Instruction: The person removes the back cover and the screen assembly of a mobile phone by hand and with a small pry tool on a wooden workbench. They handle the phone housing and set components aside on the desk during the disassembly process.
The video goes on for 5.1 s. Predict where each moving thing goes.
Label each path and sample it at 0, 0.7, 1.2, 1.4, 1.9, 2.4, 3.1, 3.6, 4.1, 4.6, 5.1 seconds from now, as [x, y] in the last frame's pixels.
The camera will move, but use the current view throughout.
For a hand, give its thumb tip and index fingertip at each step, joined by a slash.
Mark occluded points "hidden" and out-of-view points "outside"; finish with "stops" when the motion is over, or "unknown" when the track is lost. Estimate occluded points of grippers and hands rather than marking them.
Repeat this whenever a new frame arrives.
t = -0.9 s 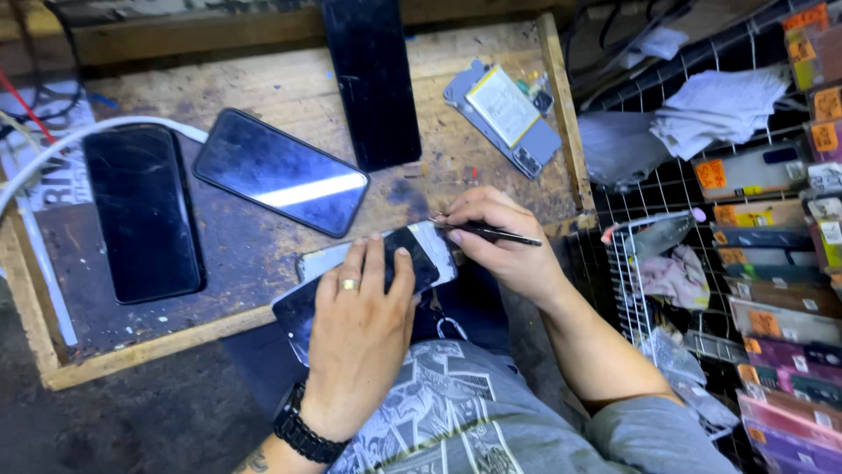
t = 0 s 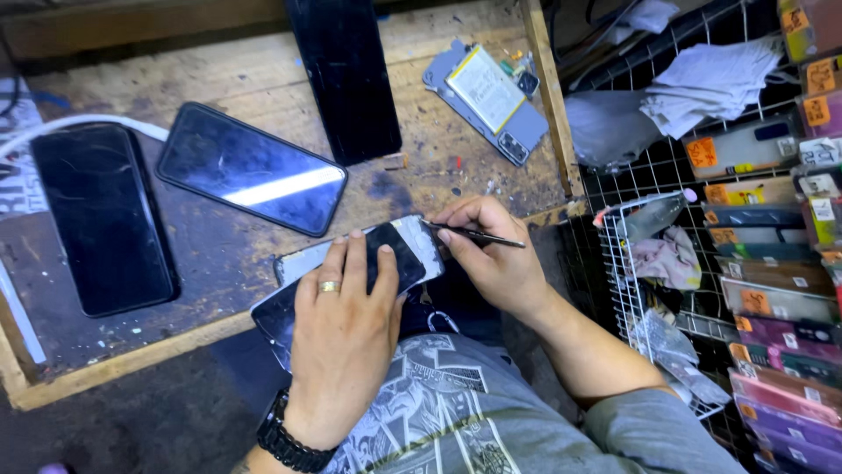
black metal tweezers: [476, 236] [430, 79] [487, 223] [482, 226] [483, 222] [480, 217] [481, 218] [483, 215] [479, 210] [478, 204] [475, 205]
right hand: [444, 232]/[454, 223] [394, 88]/[404, 67] [450, 230]/[459, 223] [448, 230]/[455, 224] [445, 226]/[452, 220] [443, 225]/[452, 218] [446, 228]/[450, 219] [448, 226]/[451, 217] [445, 226]/[448, 215] stops

